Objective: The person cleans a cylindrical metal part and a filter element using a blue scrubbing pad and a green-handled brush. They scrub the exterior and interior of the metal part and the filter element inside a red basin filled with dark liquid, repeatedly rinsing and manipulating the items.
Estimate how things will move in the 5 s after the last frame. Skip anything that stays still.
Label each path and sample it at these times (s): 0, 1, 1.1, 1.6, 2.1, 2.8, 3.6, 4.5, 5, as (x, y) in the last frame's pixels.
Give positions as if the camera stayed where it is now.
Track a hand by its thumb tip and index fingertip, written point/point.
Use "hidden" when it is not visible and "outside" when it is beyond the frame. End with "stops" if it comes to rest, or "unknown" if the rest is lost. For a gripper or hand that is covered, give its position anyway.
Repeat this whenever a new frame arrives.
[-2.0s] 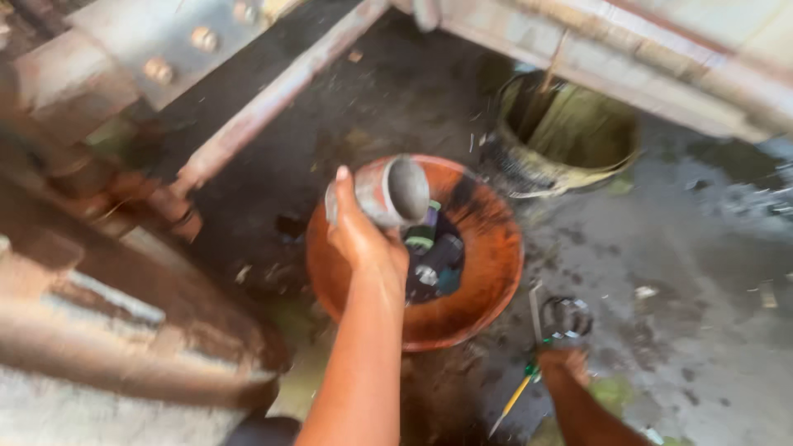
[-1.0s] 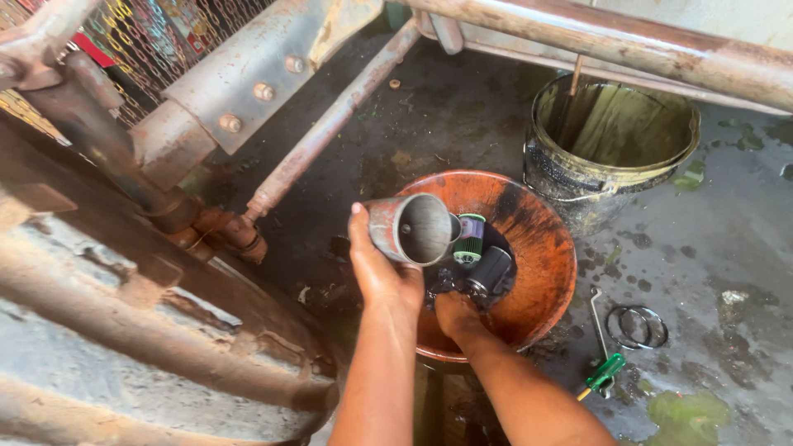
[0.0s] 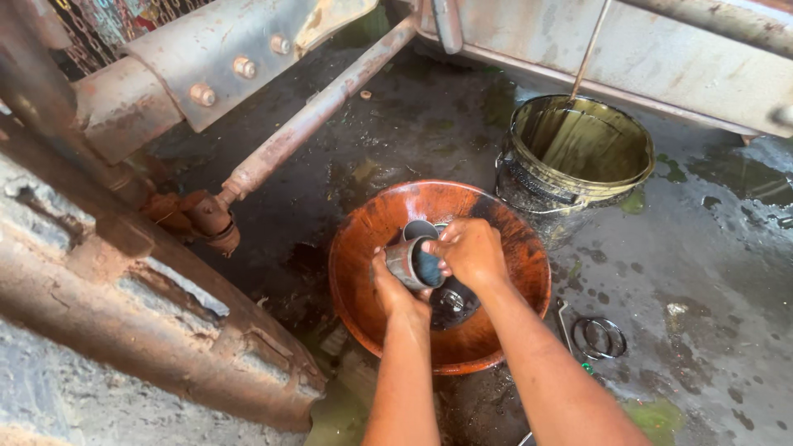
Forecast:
grey metal filter cup: (414, 263) (419, 265) (423, 260) (429, 264) (452, 272) (408, 263) (395, 259) (406, 237) (408, 254)
blue scrubbing pad: (429, 264) hidden hidden hidden hidden (402, 272) (393, 265) (405, 228) (403, 252)
green-handled tool with yellow shaft: (585, 370) (585, 370) (585, 370) (585, 370) (554, 395) (482, 236) (434, 270) (453, 279) (449, 297)
left hand: (374, 247)/(392, 249) (411, 229)/(402, 240) (409, 229)/(395, 238) (396, 253)/(421, 244) (420, 250)/(445, 243) (370, 264)/(393, 243) (357, 260)/(381, 241) (365, 230)/(392, 212) (370, 240)/(396, 229)
right hand: (432, 251)/(440, 246) (420, 286)/(396, 261) (419, 279)/(403, 253) (548, 264)/(540, 267) (557, 357)/(577, 380) (502, 230)/(500, 220) (425, 275)/(427, 258) (437, 271)/(441, 256) (432, 288)/(424, 282)

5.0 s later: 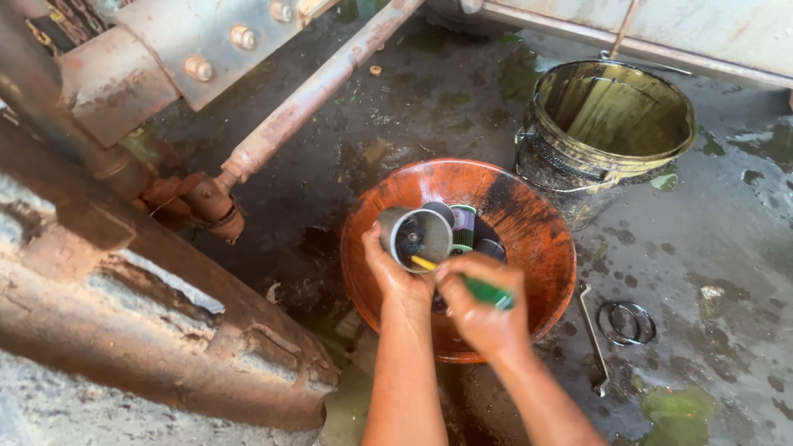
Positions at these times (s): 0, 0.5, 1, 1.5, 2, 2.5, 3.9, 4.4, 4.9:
grey metal filter cup: (415, 238) (432, 231) (424, 233) (423, 245) (431, 250) (434, 252) (426, 245) (436, 250) (441, 249)
blue scrubbing pad: (409, 235) (413, 236) (416, 236) (420, 237) (423, 254) (427, 255) (422, 238) (425, 253) (434, 247)
green-handled tool with yellow shaft: (463, 282) (467, 287) (481, 279) (458, 306) (484, 295) (483, 295) (507, 278) (494, 268) (479, 277)
left hand: (374, 224)/(401, 212) (393, 208)/(415, 204) (389, 223)/(410, 213) (380, 223)/(409, 217) (389, 224)/(415, 220) (396, 225)/(418, 222) (388, 220)/(414, 220) (396, 216)/(422, 218) (402, 215)/(430, 218)
right hand: (442, 273)/(434, 267) (445, 276)/(443, 268) (451, 266)/(447, 263) (442, 287)/(444, 278) (466, 279)/(461, 277) (466, 281)/(463, 277) (482, 262)/(478, 258) (477, 258)/(471, 253) (465, 256)/(467, 252)

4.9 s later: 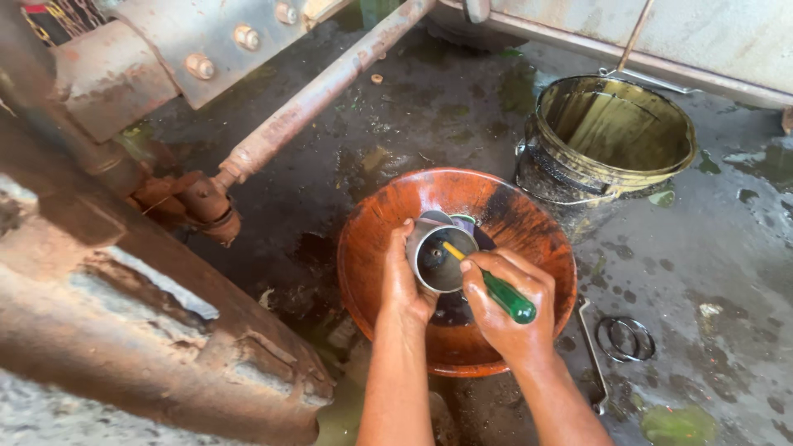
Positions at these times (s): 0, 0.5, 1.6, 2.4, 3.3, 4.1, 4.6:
grey metal filter cup: (442, 256) (436, 251) (433, 251) (433, 242) (414, 250) (420, 247) (441, 251)
green-handled tool with yellow shaft: (489, 284) (478, 295) (454, 312) (452, 312) (501, 276) (609, 300) (574, 357)
left hand: (403, 221)/(431, 225) (399, 218)/(424, 221) (384, 233)/(414, 231) (392, 208)/(406, 206) (381, 227)/(385, 219) (396, 227)/(383, 217) (430, 228)/(404, 217)
right hand: (468, 264)/(470, 260) (467, 270)/(465, 269) (429, 296)/(427, 282) (438, 292)/(435, 282) (491, 263)/(483, 267) (606, 283)/(605, 293) (584, 303)/(581, 317)

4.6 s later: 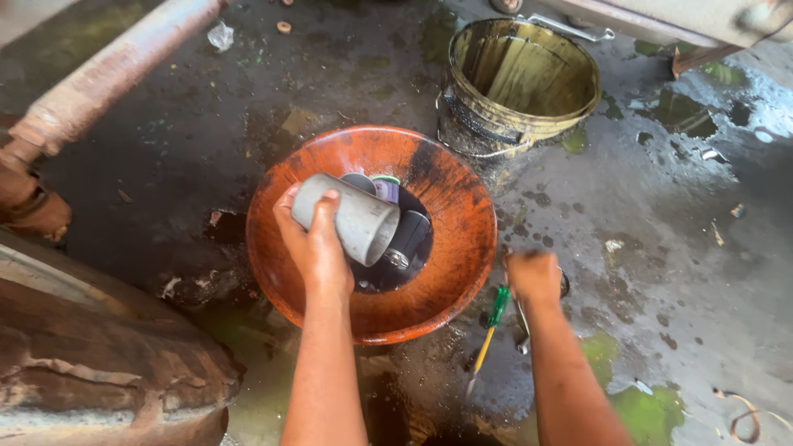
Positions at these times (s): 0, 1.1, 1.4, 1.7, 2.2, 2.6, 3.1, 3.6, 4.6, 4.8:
grey metal filter cup: (347, 219) (336, 205) (335, 214) (334, 214) (340, 206) (319, 207) (297, 205) (312, 220) (306, 229) (289, 239)
blue scrubbing pad: hidden (390, 265) (381, 265) (389, 265) (412, 261) hidden hidden hidden hidden hidden
left hand: (330, 194)/(302, 182) (285, 173)/(297, 167) (284, 184)/(326, 176) (280, 182)/(321, 176) (293, 172)/(299, 165) (320, 181)/(254, 167) (319, 188)/(235, 168) (343, 211)/(266, 184) (345, 230)/(261, 198) (328, 236)/(244, 207)
right hand: (507, 262)/(505, 276) (389, 270)/(382, 250) (384, 266)/(377, 246) (389, 256)/(384, 242) (400, 247)/(402, 239) (387, 235)/(390, 261) (398, 223)/(403, 245) (414, 198)/(419, 215) (348, 296)/(343, 283) (350, 299)/(348, 286)

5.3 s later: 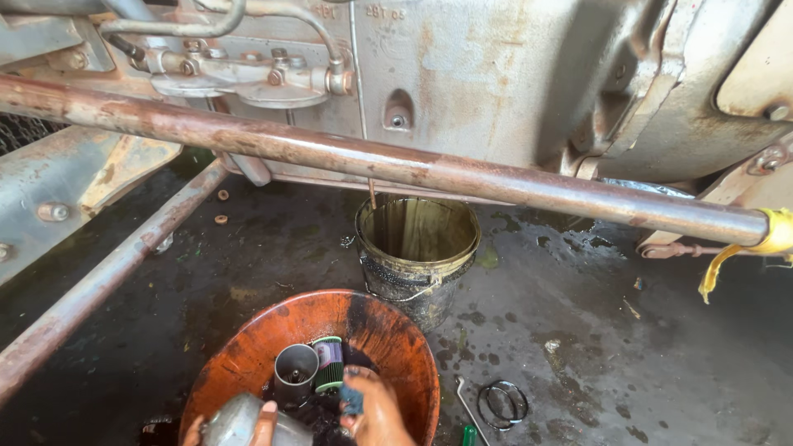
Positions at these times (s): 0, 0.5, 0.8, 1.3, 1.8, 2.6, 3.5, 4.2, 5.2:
grey metal filter cup: (254, 427) (268, 423) (257, 423) (277, 425) (293, 439) (260, 440) (273, 413) outside outside
blue scrubbing pad: (352, 399) (327, 407) (310, 412) (301, 369) hidden hidden hidden (325, 371) (331, 378)
left hand: (258, 398)/(223, 392) (217, 408)/(229, 391) (197, 404)/(206, 383) (311, 430)/(261, 366) outside/(265, 372) (242, 410)/(217, 388) (273, 391)/(270, 380) outside/(242, 388) outside/(236, 388)
right hand: (342, 377)/(344, 373) (262, 384)/(264, 377) (307, 386)/(291, 393) (301, 335)/(278, 348) (287, 392)/(283, 392) (302, 378)/(286, 392) (298, 376)/(301, 390) (299, 378)/(295, 365) (302, 380)/(292, 368)

